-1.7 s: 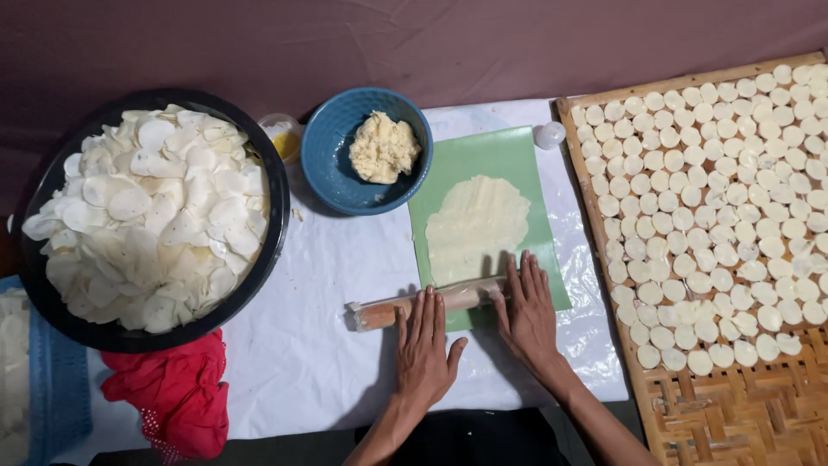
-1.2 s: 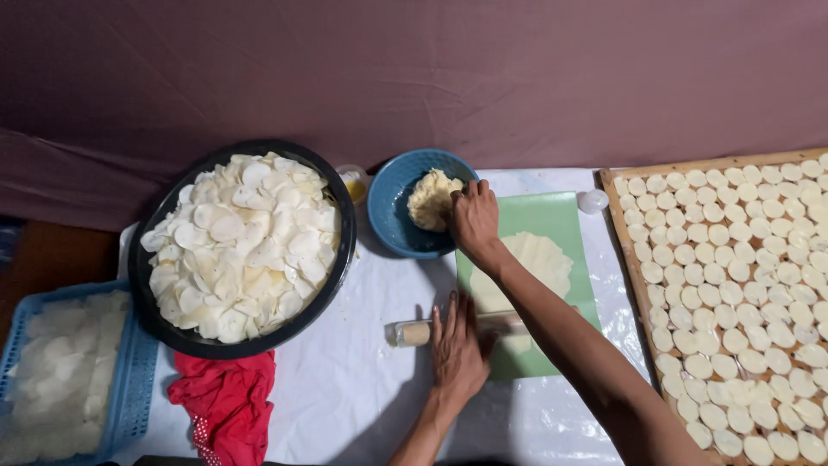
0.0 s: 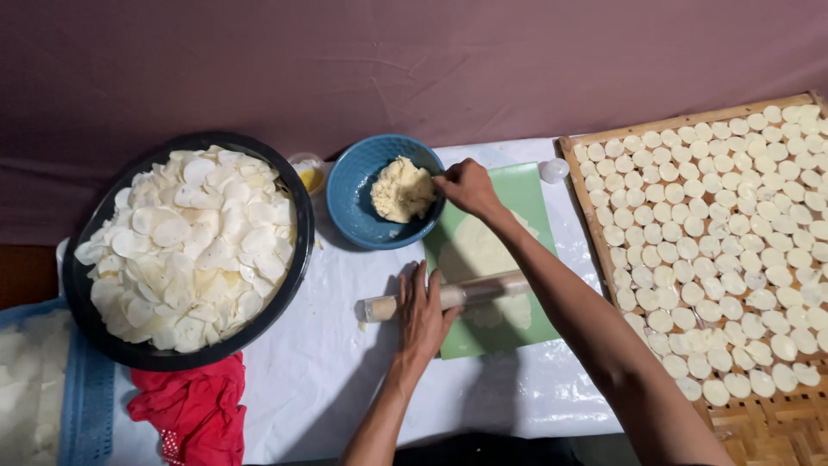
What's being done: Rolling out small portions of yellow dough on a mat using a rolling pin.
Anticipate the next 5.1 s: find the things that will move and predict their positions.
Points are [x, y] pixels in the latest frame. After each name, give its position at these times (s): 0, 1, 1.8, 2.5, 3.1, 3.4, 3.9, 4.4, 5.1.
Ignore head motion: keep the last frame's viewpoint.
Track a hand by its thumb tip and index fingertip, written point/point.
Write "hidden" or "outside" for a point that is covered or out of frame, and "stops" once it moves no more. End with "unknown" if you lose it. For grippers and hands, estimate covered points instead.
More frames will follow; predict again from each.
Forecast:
wooden rolling pin: [445, 298] [454, 289] [452, 296] [444, 289] [463, 306] [453, 300] stops
tiny pinch of dough: [437, 185] [470, 317] hidden hidden hidden hidden hidden hidden hidden
left hand: [457, 308]/[439, 270] [447, 305]/[447, 290] [464, 285]/[442, 263] [476, 286]/[440, 245] [483, 320]/[448, 280] [484, 306]/[452, 272] stops
right hand: [435, 184]/[445, 188] [472, 318]/[477, 295] [480, 247]/[490, 221] [486, 257]/[499, 224] [453, 247]/[457, 223] [413, 172]/[412, 154] [413, 185]/[410, 158] [411, 174]/[414, 173] [407, 191]/[409, 168]

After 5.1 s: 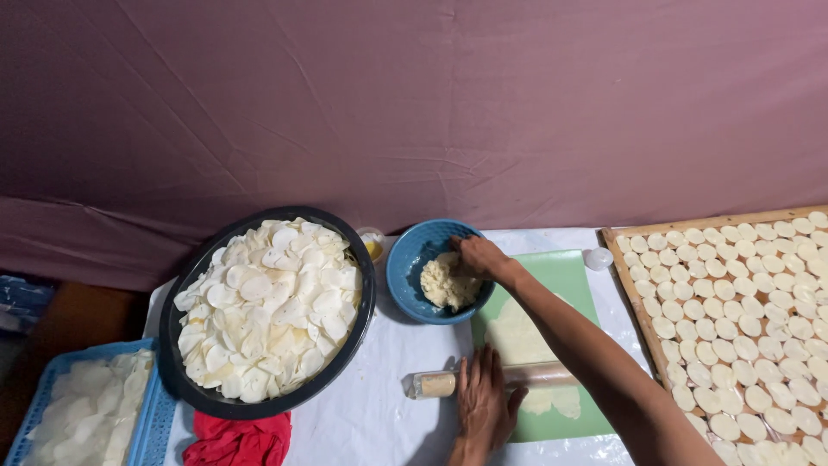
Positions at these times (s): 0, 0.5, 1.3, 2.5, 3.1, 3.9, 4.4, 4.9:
wooden rolling pin: [498, 379] [493, 380] [502, 386] [515, 365] [555, 356] [537, 376] [534, 370] [535, 349]
flattened dough sheet: [533, 352] [533, 352] [533, 352] [533, 352] [514, 358] [512, 360] [511, 365] [512, 372]
elongated piece of dough: hidden hidden [487, 264] [674, 367] [654, 393] stops
left hand: [521, 389]/[493, 354] [522, 387]/[491, 356] [520, 398]/[495, 360] [513, 387]/[496, 365] [544, 368]/[540, 344] [546, 400]/[542, 356] [546, 377]/[537, 335] [563, 329]/[546, 300]
right hand: [452, 267]/[455, 247] [457, 270]/[456, 261] [499, 252]/[488, 243] [611, 356]/[606, 359] [596, 417]/[592, 416] [582, 386]/[601, 354] [575, 371]/[600, 343] [596, 319]/[619, 301]

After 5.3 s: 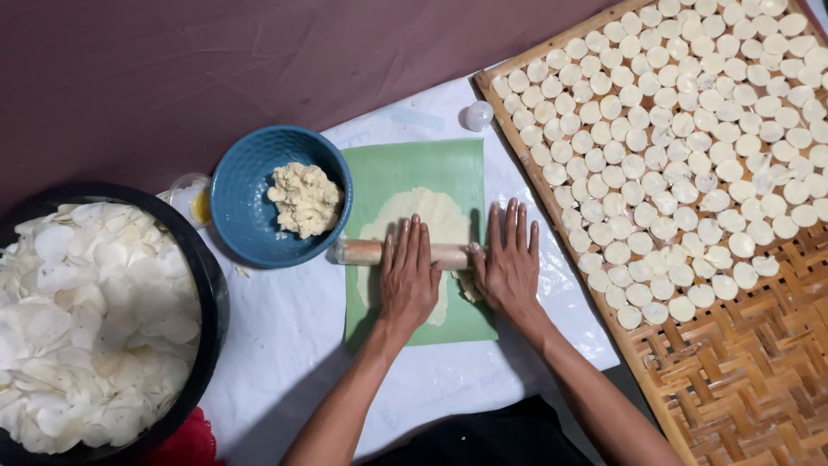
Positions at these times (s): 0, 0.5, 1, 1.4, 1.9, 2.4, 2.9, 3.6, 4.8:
wooden rolling pin: [432, 256] [434, 242] [437, 265] [431, 290] [426, 286] [436, 267] [432, 246] [443, 268] [436, 296]
elongated piece of dough: [468, 287] [468, 287] [468, 287] [468, 287] [468, 287] [467, 330] [439, 308] [451, 302] hidden
left hand: [442, 259]/[426, 225] [447, 231]/[427, 198] [446, 225]/[427, 199] [437, 277]/[426, 244] [440, 275]/[423, 243] [456, 283]/[442, 240] [432, 266]/[425, 239] [438, 281]/[447, 258] [439, 304]/[422, 269]
right hand: [470, 244]/[492, 204] [465, 217]/[491, 178] [481, 207]/[509, 171] [470, 261]/[495, 223] [468, 259]/[491, 218] [478, 331]/[484, 323] [461, 309]/[455, 292] [473, 296]/[470, 279] [470, 281]/[480, 240]

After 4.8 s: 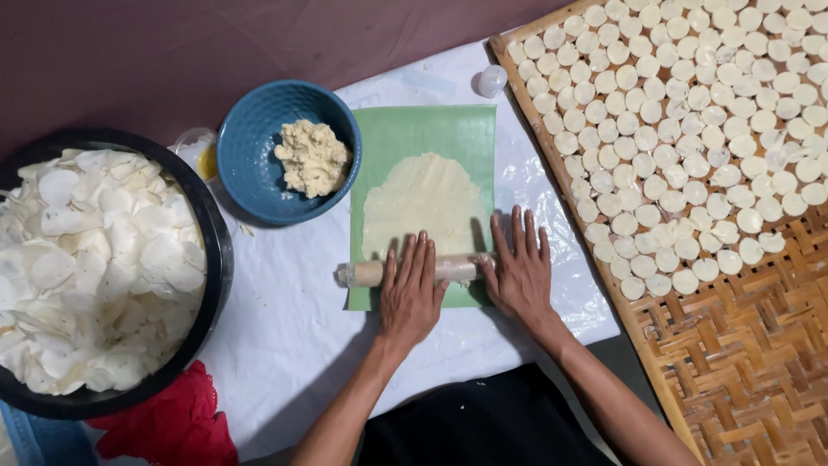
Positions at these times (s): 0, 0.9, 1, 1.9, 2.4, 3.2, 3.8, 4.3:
wooden rolling pin: [445, 269] [445, 235] [443, 238] [450, 280] [447, 288] [450, 271] [452, 317] [451, 275]
left hand: [448, 277]/[432, 241] [444, 214]/[421, 183] [443, 221]/[421, 190] [442, 289]/[429, 257] [445, 312]/[432, 276] [436, 284]/[437, 250] [447, 326]/[441, 293] [446, 241]/[424, 204]
right hand: [480, 255]/[492, 215] [474, 181]/[506, 144] [472, 191]/[501, 152] [490, 278]/[510, 238] [492, 292]/[504, 253] [495, 257]/[502, 221] [495, 317]/[501, 279] [485, 230]/[503, 199]

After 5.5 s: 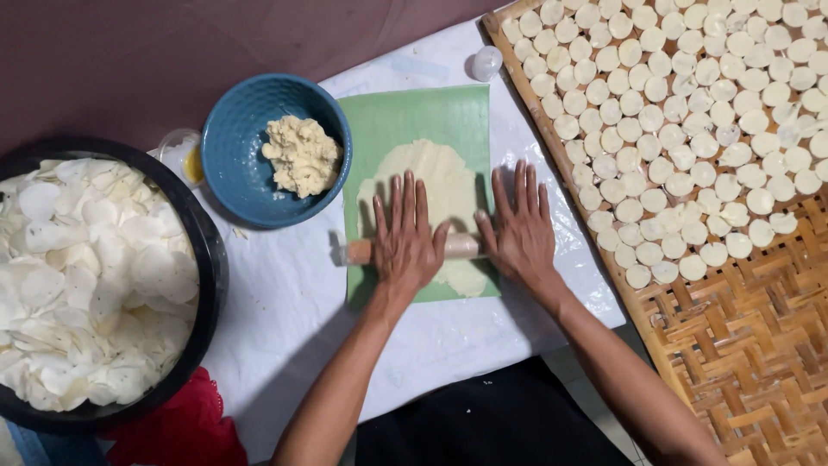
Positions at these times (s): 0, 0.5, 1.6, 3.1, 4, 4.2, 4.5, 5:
wooden rolling pin: [446, 247] [443, 228] [430, 192] [431, 293] [447, 272] [443, 258] [431, 247] [436, 246]
green mat: [419, 195] [419, 195] [419, 195] [413, 273] [420, 265] stops
flattened dough sheet: [422, 211] [428, 209] [420, 207] [423, 288] [435, 284] [436, 284] [423, 285] [429, 281]
left hand: [447, 220]/[420, 181] [444, 189]/[418, 154] [435, 145]/[405, 110] [399, 318]/[400, 290] [432, 286]/[399, 256] [422, 239]/[388, 212] [420, 224]/[383, 189] [432, 261]/[402, 228]
right hand: [475, 213]/[493, 169] [471, 163]/[495, 124] [457, 131]/[478, 94] [462, 167]/[464, 163] [471, 253]/[475, 210] [459, 217]/[464, 180] [452, 192]/[466, 153] [465, 242]/[475, 203]

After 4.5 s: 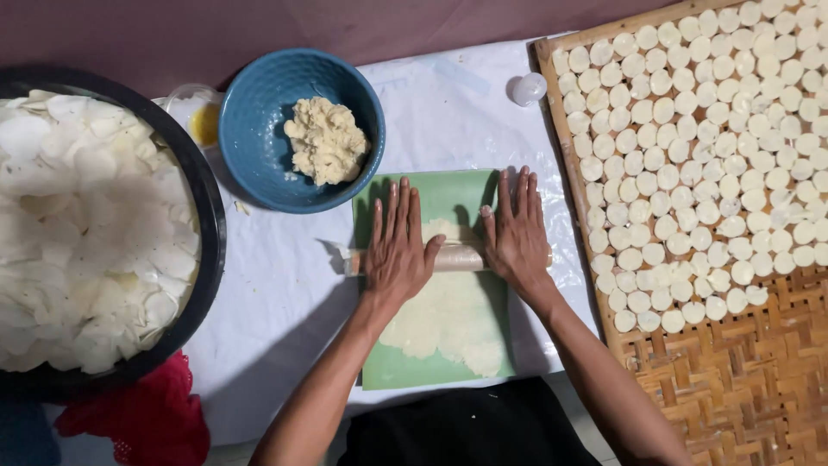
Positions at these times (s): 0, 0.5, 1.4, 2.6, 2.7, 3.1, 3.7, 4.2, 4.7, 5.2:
wooden rolling pin: [450, 258] [453, 257] [462, 253] [456, 247] [459, 246] [457, 236] [447, 234] [454, 238] [458, 238] [463, 239]
small piece of dough: hidden hidden hidden hidden hidden hidden hidden [391, 72] [473, 172] [465, 174]
left hand: [444, 233]/[414, 189] [446, 271]/[423, 232] [454, 266]/[435, 225] [436, 281]/[422, 244] [431, 277]/[422, 243] [428, 256]/[420, 224] [428, 255]/[419, 220] [429, 259]/[422, 225] [432, 259]/[420, 223] [428, 260]/[428, 227]
right hand: [482, 207]/[502, 171] [482, 259]/[500, 222] [487, 249]/[511, 211] [480, 228]/[504, 190] [470, 213]/[491, 181] [366, 114]/[377, 67] [373, 105]/[373, 83] [390, 80]/[394, 61] [484, 184]/[480, 172] [480, 186]/[474, 172]

